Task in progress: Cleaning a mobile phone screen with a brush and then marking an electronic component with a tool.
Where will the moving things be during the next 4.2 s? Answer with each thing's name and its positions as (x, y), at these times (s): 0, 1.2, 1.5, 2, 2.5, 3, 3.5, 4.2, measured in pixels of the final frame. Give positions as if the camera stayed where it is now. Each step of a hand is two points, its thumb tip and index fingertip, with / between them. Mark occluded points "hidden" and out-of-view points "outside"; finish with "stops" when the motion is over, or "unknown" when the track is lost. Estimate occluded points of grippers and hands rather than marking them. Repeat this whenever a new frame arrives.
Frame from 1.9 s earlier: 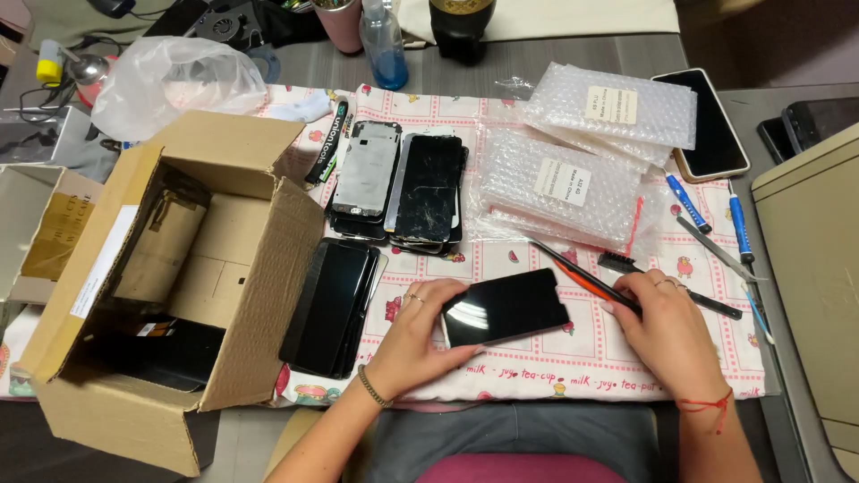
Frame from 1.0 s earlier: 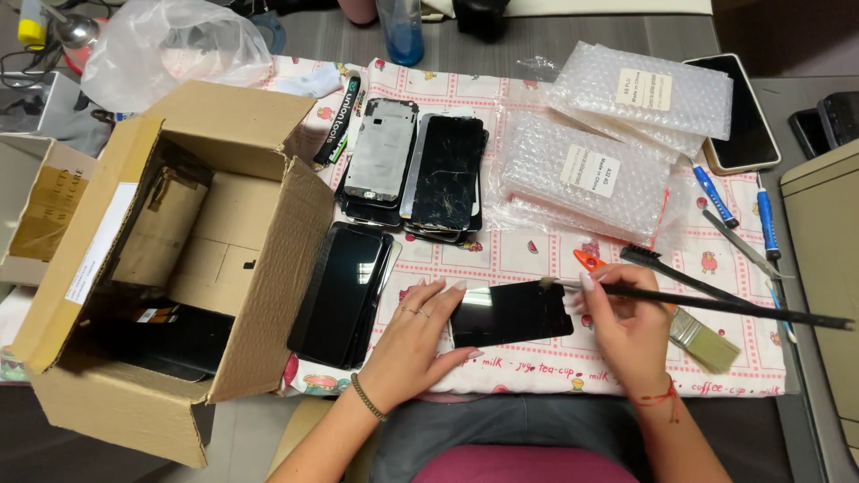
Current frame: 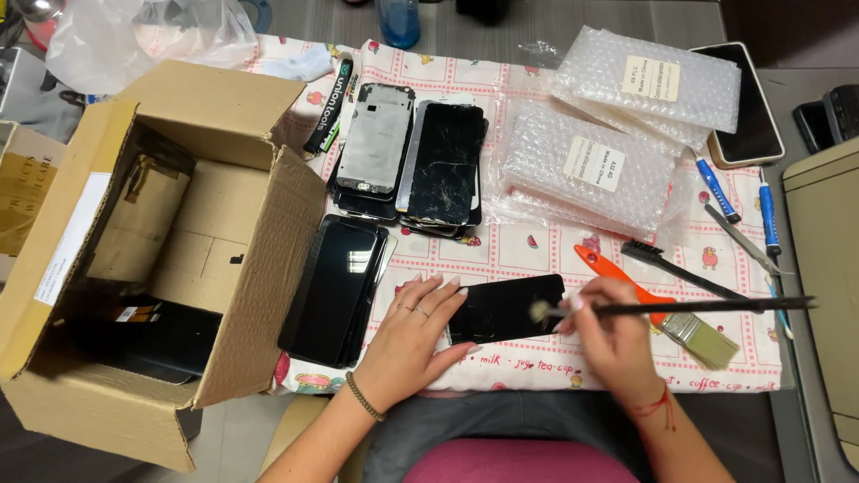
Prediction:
black phone screen panel with grey back: (507, 309) (505, 307) (505, 310) (533, 321) stops
long thin black paintbrush: (674, 307) (699, 353) (677, 355) (704, 325) (671, 344) (673, 385) (725, 343) (618, 399)
left hand: (473, 347)/(464, 295) (474, 345)/(464, 296) (479, 348)/(465, 302) (504, 377)/(489, 319) (505, 376)/(488, 322) (505, 376)/(486, 323) stops
right hand: (576, 306)/(583, 292) (596, 326)/(601, 320) (572, 338)/(581, 325) (605, 280)/(606, 291) (572, 295)/(571, 308) (563, 340)/(563, 351) (633, 310)/(635, 323) (523, 344)/(526, 349)

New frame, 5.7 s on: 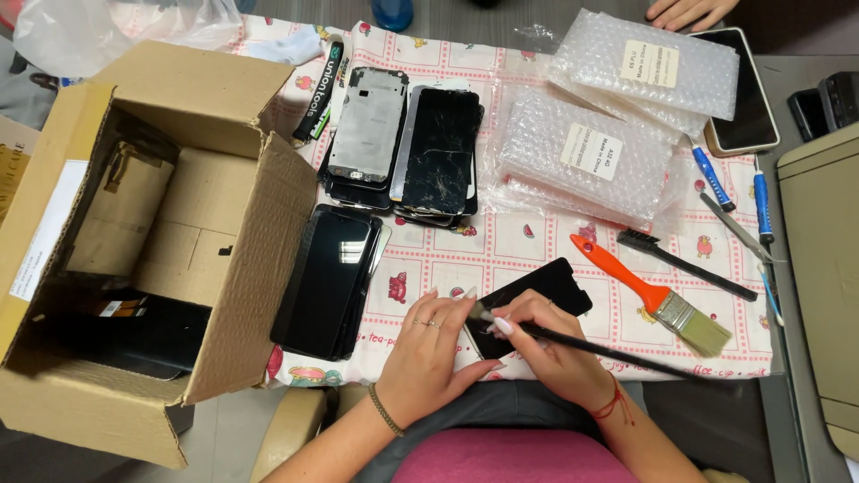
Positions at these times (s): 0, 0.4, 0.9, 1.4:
long thin black paintbrush: (604, 350) (617, 314) (620, 315) (619, 339)
left hand: (498, 363)/(474, 299) (499, 364)/(475, 301) (501, 363)/(479, 306) (490, 347)/(480, 306)
right hand: (504, 326)/(507, 332) (520, 313)/(523, 326) (522, 316)/(524, 325) (520, 320)/(518, 321)

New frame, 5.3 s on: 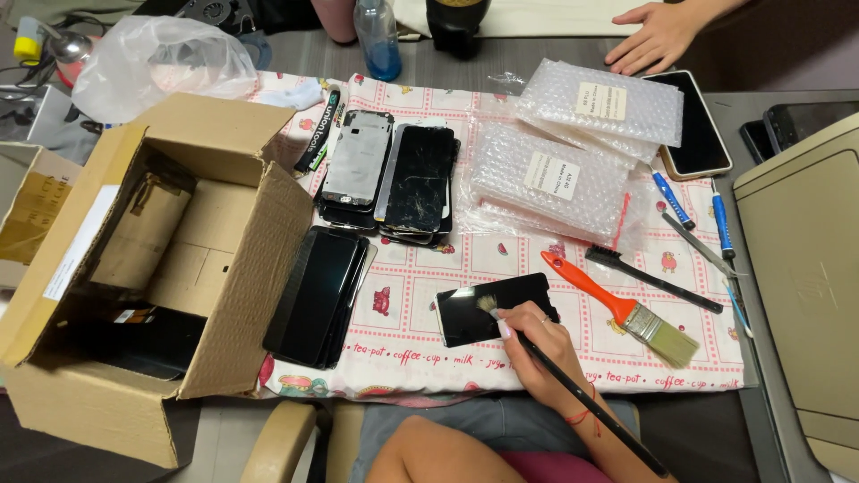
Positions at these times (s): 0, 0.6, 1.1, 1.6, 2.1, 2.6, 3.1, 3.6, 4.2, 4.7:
long thin black paintbrush: (574, 389) (580, 369) (554, 349) (549, 319) (544, 348) (526, 321) (523, 318) (543, 320) (541, 339) (549, 330)
right hand: (509, 332)/(505, 330) (504, 330)/(498, 338) (480, 331)/(482, 342) (480, 324)/(457, 316) (470, 316)/(447, 309) (472, 322)/(454, 335) (466, 320)/(459, 337) (485, 307)/(469, 318) (476, 319)/(457, 327) (484, 323)/(466, 333)

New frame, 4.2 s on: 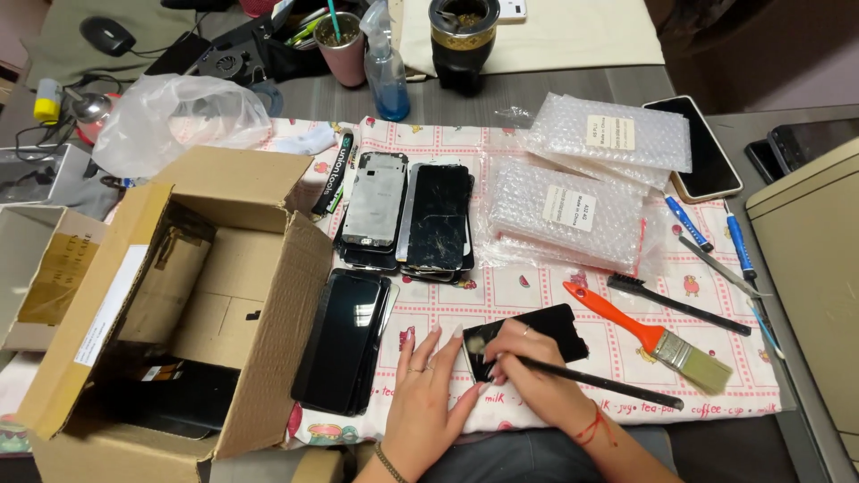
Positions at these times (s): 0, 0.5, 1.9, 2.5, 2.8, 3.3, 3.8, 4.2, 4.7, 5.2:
long thin black paintbrush: (576, 376) (584, 366) (621, 342) (609, 414) (645, 372) (622, 415) (709, 376) (703, 408) (670, 414) (725, 421)
right hand: (506, 357)/(488, 367) (515, 361)/(498, 373) (547, 329)/(528, 335) (530, 359)/(510, 363) (570, 332)/(548, 335) (539, 370)/(512, 376) (607, 343)/(588, 348) (608, 356)/(587, 364) (573, 377)/(553, 384) (624, 362)/(602, 366)

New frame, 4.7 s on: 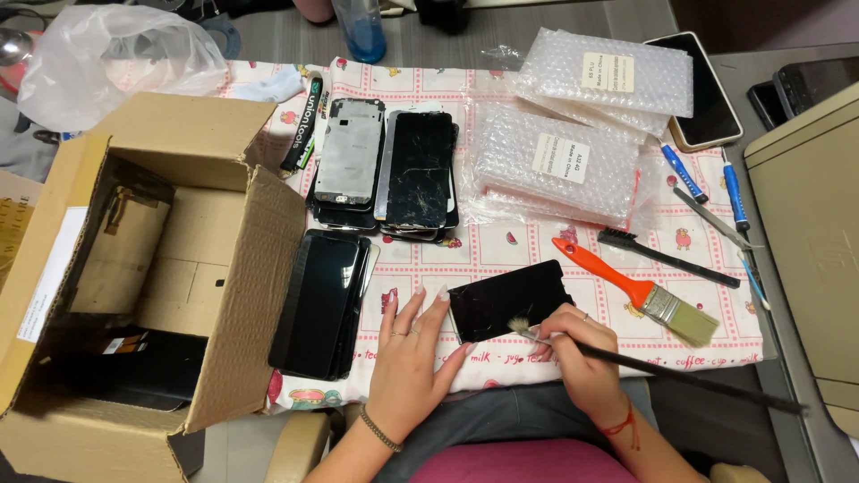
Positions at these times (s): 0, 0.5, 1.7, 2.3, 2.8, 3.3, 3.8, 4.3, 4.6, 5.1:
long thin black paintbrush: (658, 370) (712, 375) (598, 389) (585, 362) (579, 376) (662, 342) (691, 342) (700, 328) (696, 328) (638, 370)
right hand: (560, 336)/(539, 344) (612, 319)/(590, 324) (504, 340)/(487, 348) (494, 327)/(474, 336) (488, 314)/(467, 321) (574, 291)/(551, 294) (595, 296)/(574, 303) (597, 300)/(573, 302) (593, 299)/(571, 306) (545, 318)/(520, 320)

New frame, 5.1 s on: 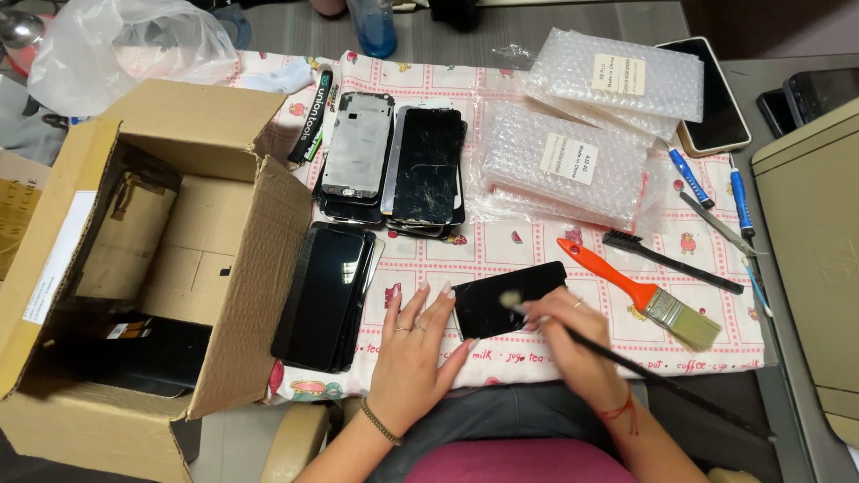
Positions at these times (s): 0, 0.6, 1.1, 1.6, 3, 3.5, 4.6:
black phone screen panel with grey back: (513, 301) (514, 299) (513, 300) (513, 300) (522, 334) (509, 308) (503, 294)
long thin black paintbrush: (639, 370) (606, 388) (639, 321) (606, 374) (740, 400) (668, 382) (606, 367)
left hand: (471, 342)/(453, 301) (469, 342)/(454, 302) (470, 343)/(453, 301) (471, 343)/(454, 300) (454, 354)/(464, 347) (447, 338)/(458, 331) (442, 338)/(454, 303)
right hand: (547, 316)/(523, 318) (513, 343)/(495, 344) (592, 284)/(570, 288) (538, 310)/(516, 311) (691, 341)/(671, 324) (610, 318)/(598, 308) (574, 325)/(561, 299)

